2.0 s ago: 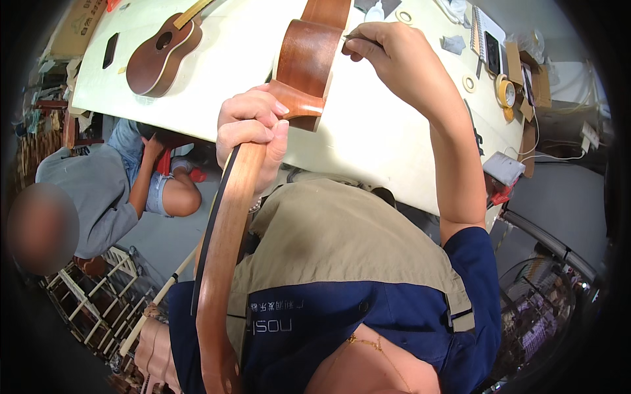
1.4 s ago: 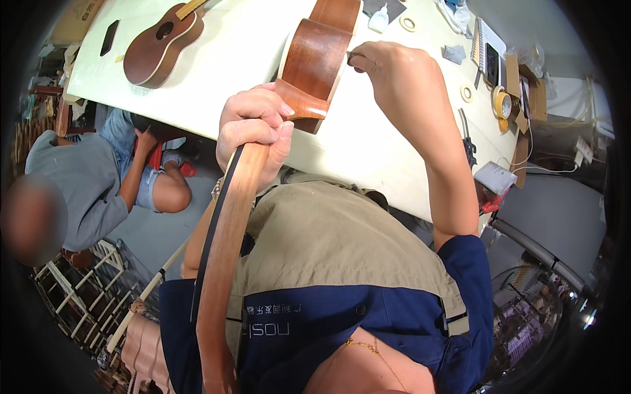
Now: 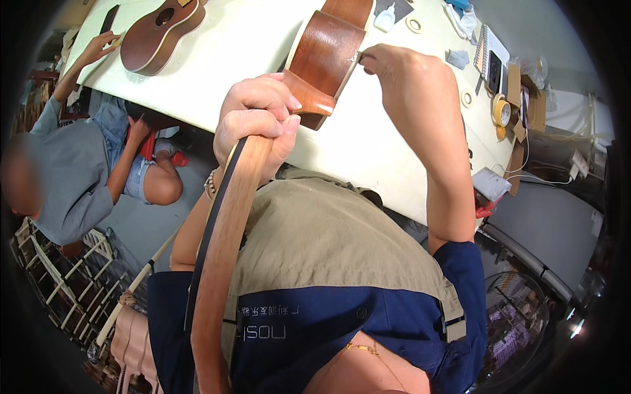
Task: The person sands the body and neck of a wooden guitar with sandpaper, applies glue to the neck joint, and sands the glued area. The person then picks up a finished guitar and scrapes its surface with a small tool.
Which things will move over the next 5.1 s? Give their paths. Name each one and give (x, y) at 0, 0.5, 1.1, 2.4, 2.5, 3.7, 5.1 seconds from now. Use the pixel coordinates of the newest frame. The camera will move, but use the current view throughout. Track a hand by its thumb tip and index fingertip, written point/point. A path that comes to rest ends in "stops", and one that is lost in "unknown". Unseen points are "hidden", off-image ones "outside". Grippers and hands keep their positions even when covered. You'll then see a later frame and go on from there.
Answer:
glossy wooden guitar with cream binding: (314, 79) (315, 78) (316, 76) (319, 77) (319, 76) (325, 72) (328, 68)
small metal scraper blade: (363, 54) (369, 41) (354, 71) (342, 93) (341, 98) (345, 87) (370, 95)
left hand: (301, 118)/(279, 126) (304, 117)/(282, 125) (302, 115)/(282, 121) (302, 112)/(285, 118) (302, 111)/(285, 117) (301, 106)/(283, 112) (302, 106)/(284, 106)
right hand: (386, 67)/(374, 61) (383, 51)/(381, 50) (377, 86)/(364, 78) (369, 103)/(365, 96) (366, 108)/(361, 101) (365, 103)/(368, 107) (389, 89)/(360, 88)

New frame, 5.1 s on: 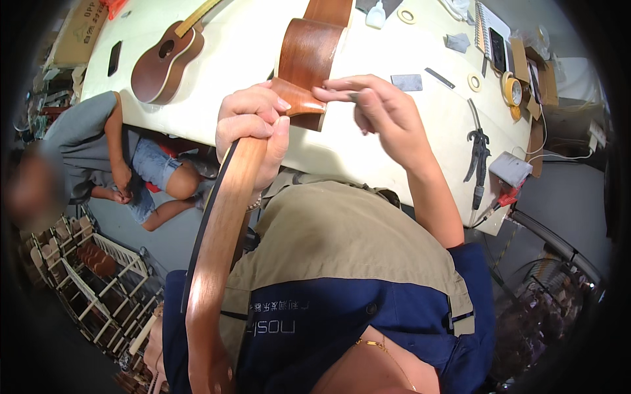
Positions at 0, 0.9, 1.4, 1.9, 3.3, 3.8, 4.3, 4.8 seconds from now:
glossy wooden guitar with cream binding: (303, 81) (309, 92) (327, 110) (334, 111) (343, 105) (342, 106) (334, 104) (328, 102)
small metal scraper blade: (353, 97) (338, 86) (343, 125) (345, 105) (350, 94) (349, 85) (350, 75) (347, 76)
left hand: (287, 120)/(266, 124) (293, 4)/(277, 8) (314, 9)/(307, 20) (327, 8)/(319, 21) (337, 9)/(330, 23) (331, 3)/(324, 16) outside/(311, 8) (302, 8)/(289, 4)
right hand: (370, 87)/(344, 91) (349, 90)/(342, 87) (368, 116)/(352, 117) (374, 102)/(355, 99) (375, 102)/(360, 98) (371, 96)/(356, 93) (365, 87)/(354, 83) (368, 85)/(356, 81)

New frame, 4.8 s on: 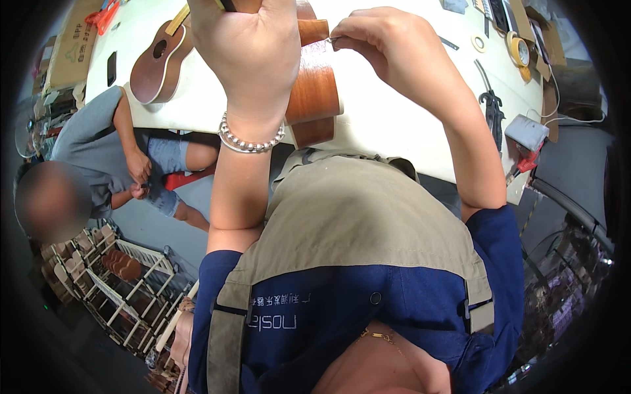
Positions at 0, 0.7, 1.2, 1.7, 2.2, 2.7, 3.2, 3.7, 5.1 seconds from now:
glossy wooden guitar with cream binding: (314, 64) (322, 63) (315, 60) (306, 57) (280, 36) (294, 47) (308, 46) (314, 111) (300, 14)
small metal scraper blade: (335, 39) (341, 36) (339, 62) (330, 36) (420, 97) (419, 103) (409, 108) hidden (408, 61)
left hand: outside outside outside outside outside outside outside (227, 131)/(209, 116) (307, 62)/(278, 22)
right hand: (358, 45)/(345, 43) (369, 49)/(347, 44) (360, 52)/(345, 50) (359, 51)/(341, 46) (422, 93)/(429, 102) (423, 98)/(422, 109) (421, 92)/(399, 106) (445, 69)/(419, 64) (418, 51)/(402, 58)

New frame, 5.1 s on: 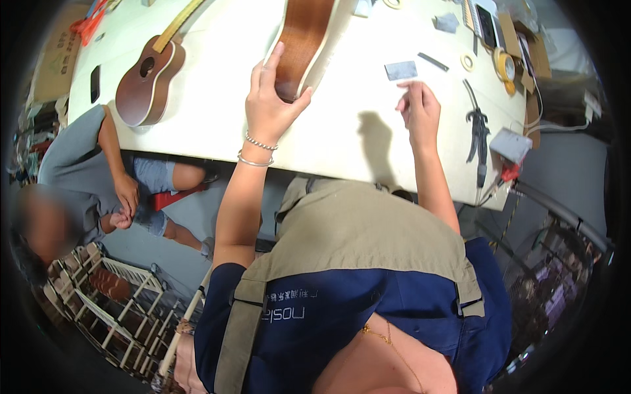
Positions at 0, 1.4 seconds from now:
glossy wooden guitar with cream binding: (302, 39) (341, 58)
small metal scraper blade: (405, 90) (428, 85)
left hand: (306, 90)/(280, 48) (367, 73)/(323, 41)
right hand: (416, 81)/(399, 85) (428, 85)/(425, 85)

